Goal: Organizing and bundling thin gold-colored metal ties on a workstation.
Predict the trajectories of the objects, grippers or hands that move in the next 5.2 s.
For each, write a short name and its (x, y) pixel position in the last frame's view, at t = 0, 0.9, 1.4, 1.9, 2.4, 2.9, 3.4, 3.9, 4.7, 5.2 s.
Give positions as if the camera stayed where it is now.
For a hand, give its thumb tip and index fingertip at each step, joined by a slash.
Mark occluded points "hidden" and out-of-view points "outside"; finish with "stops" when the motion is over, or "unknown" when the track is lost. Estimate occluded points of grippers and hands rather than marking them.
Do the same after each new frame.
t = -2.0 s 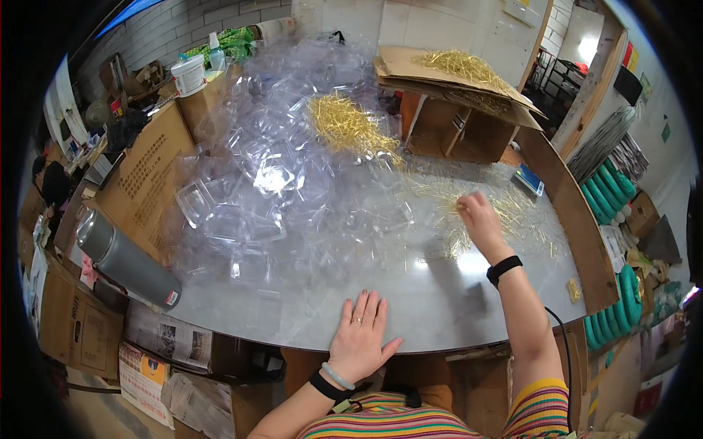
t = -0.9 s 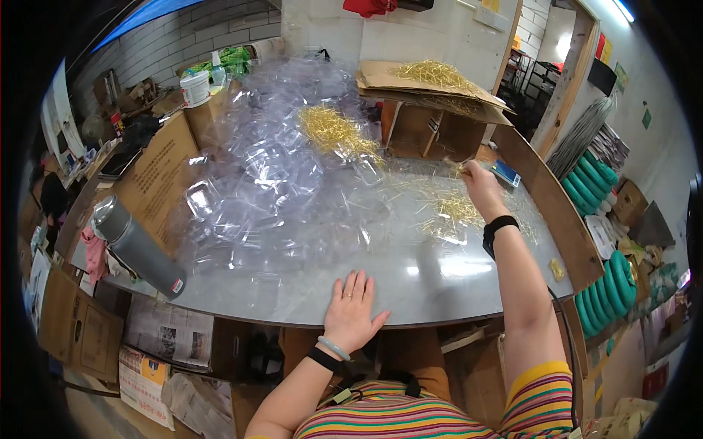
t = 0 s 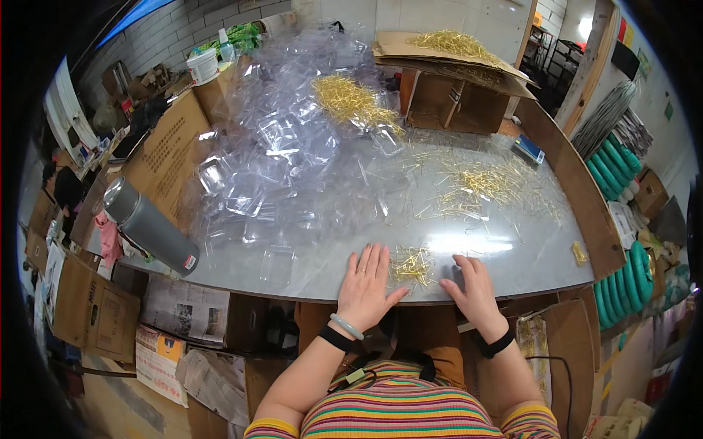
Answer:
bunch of gold metal ties: (411, 266) (404, 268) (403, 272) (404, 273) (401, 282) (400, 276) (399, 283) (402, 278) stops
left hand: (405, 290)/(383, 248) (397, 292)/(391, 251) (395, 293)/(398, 257) (395, 291)/(396, 255) (399, 294)/(398, 256) (398, 291)/(395, 254) (395, 294)/(399, 253) (398, 294)/(400, 255) stops
right hand: (443, 284)/(457, 254) (415, 290)/(421, 264) (408, 292)/(410, 260) (419, 287)/(418, 256) (408, 292)/(407, 259) (416, 293)/(415, 273) (404, 299)/(401, 265) (420, 286)/(409, 251) (422, 273)/(416, 267) (435, 287)/(436, 279)

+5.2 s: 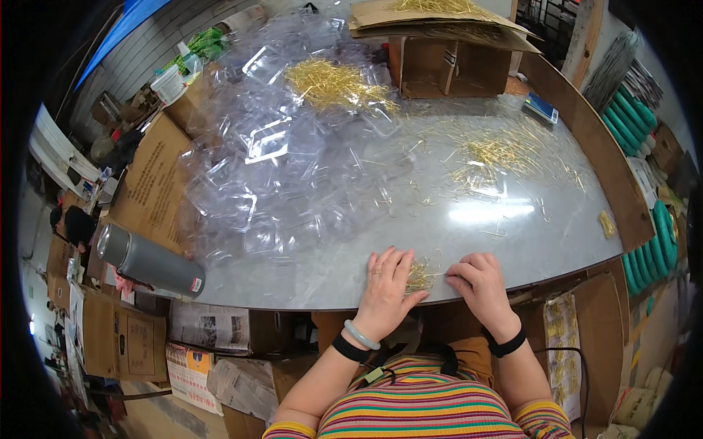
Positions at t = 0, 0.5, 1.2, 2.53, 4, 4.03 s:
right hand: (452, 280)/(453, 272) (445, 265)/(440, 254) (445, 275)/(439, 268) (444, 280)/(445, 274) (448, 278)/(450, 276) (452, 274)/(452, 272)

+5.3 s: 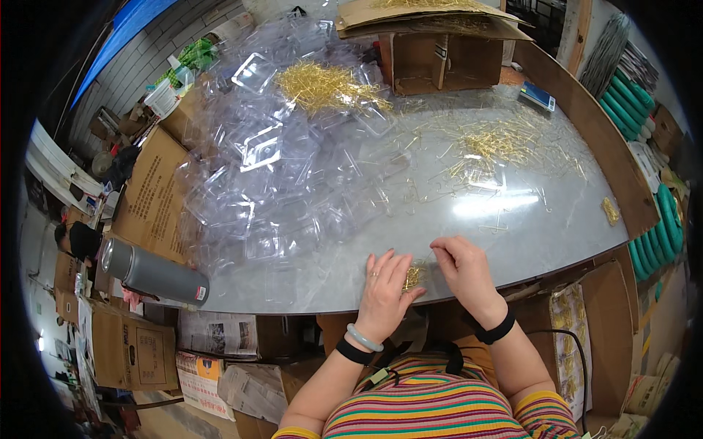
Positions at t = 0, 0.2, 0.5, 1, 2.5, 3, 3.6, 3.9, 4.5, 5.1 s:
bunch of gold metal ties: (414, 277) (413, 276) (415, 275) (398, 287) (406, 273) (411, 275) (408, 279) (401, 278) (390, 281) (393, 280)
left hand: (421, 291)/(408, 257) (419, 291)/(408, 257) (415, 290)/(405, 252) (416, 301)/(386, 236) (405, 294)/(400, 249) (406, 291)/(402, 252) (394, 290)/(395, 248) (396, 289)/(388, 243) (391, 299)/(382, 241) (389, 289)/(383, 254)
right hand: (438, 250)/(436, 247) (429, 262)/(426, 259) (429, 270)/(424, 253) (411, 287)/(401, 264) (414, 280)/(407, 256) (421, 293)/(413, 251) (407, 297)/(406, 246) (413, 294)/(402, 259) (408, 302)/(401, 271) (412, 288)/(402, 268)

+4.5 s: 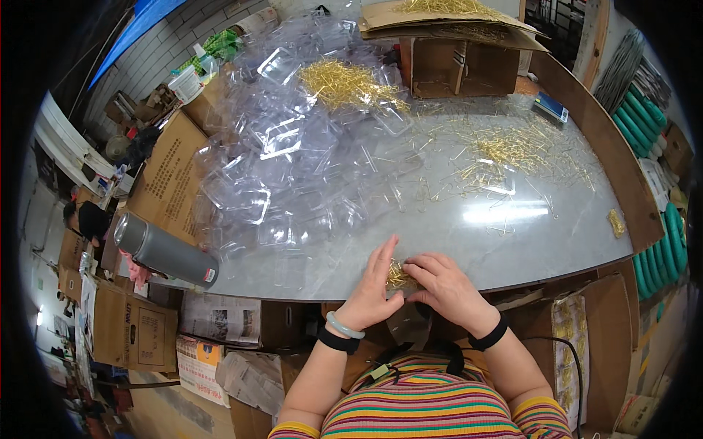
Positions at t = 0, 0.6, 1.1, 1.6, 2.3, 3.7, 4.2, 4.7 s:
bunch of gold metal ties: (398, 274) (400, 274) (410, 267) (417, 269) (420, 270) (404, 273) (417, 266) (417, 270)
clear plastic blister tray: (290, 270) (290, 270) (290, 270) (290, 270) (290, 270) (290, 270) (290, 273) (396, 338)
left hand: (397, 293)/(393, 235) (396, 284)/(392, 248) (413, 295)/(396, 244) (410, 288)/(406, 249) (410, 284)/(407, 247) (398, 289)/(391, 251) (283, 279)/(283, 295) (379, 326)/(375, 334)
right hand: (414, 296)/(409, 266) (419, 283)/(410, 263) (427, 279)/(413, 258) (430, 283)/(421, 255) (425, 287)/(417, 242) (417, 279)/(411, 261) (433, 279)/(427, 254) (440, 276)/(426, 260)

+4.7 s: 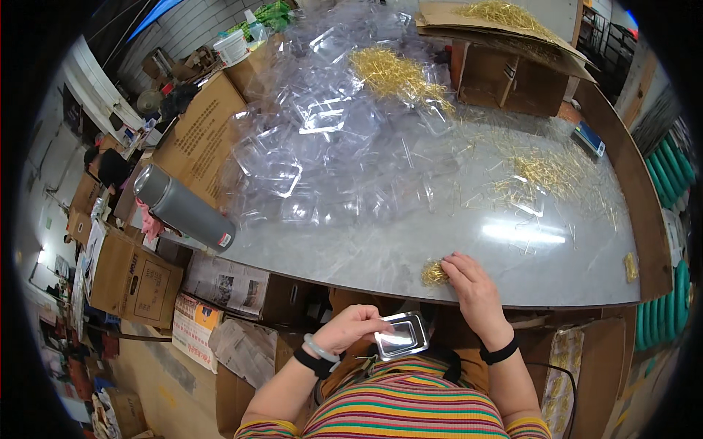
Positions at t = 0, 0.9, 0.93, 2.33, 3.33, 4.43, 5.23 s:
clear plastic blister tray: (400, 336) (427, 276) (429, 275) (443, 274) (448, 273) (442, 279) (428, 279)
left hand: (386, 320)/(381, 328) (432, 277)/(418, 253) (436, 285)/(423, 251) (440, 291)/(443, 261) (440, 294)/(443, 262) (440, 296)/(440, 270) (445, 308)/(431, 260)
right hand: (456, 282)/(446, 264) (444, 281)/(441, 264) (444, 281)/(442, 264) (455, 293)/(458, 284) (472, 282)/(472, 277) (458, 270)/(460, 261) (447, 289)/(449, 266)

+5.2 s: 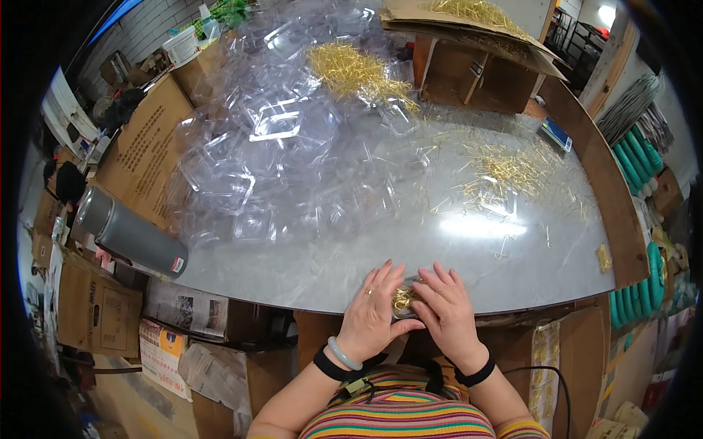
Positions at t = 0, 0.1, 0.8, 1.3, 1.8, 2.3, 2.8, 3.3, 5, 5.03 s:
bunch of gold metal ties: (403, 299) (412, 301) (396, 283) stops
clear plastic blister tray: (404, 300) (413, 302) (395, 282) stops
clear plastic blister tray: (498, 199) (498, 199) (501, 191) (539, 215) stops
small bunch of gold metal ties: hidden hidden (477, 192) (474, 198) (439, 227) (439, 227) (440, 242) (444, 251) (442, 275) (442, 276)
left hand: (421, 322)/(402, 274) (421, 323)/(403, 273) (397, 317)/(383, 270) (388, 301)/(368, 255) (388, 299)/(367, 254) (387, 297)/(367, 254) (387, 296)/(368, 253) (388, 292)/(368, 251) (441, 291)/(440, 258) (438, 292)/(438, 260)
right hand: (421, 302)/(421, 278) (421, 301)/(423, 275) (511, 215)/(511, 207) (487, 207)/(479, 193) (481, 201)/(472, 189) (485, 188)/(476, 180) (440, 259)/(440, 221) (437, 264)/(437, 231) (447, 234)/(450, 227) (445, 240)/(446, 233)

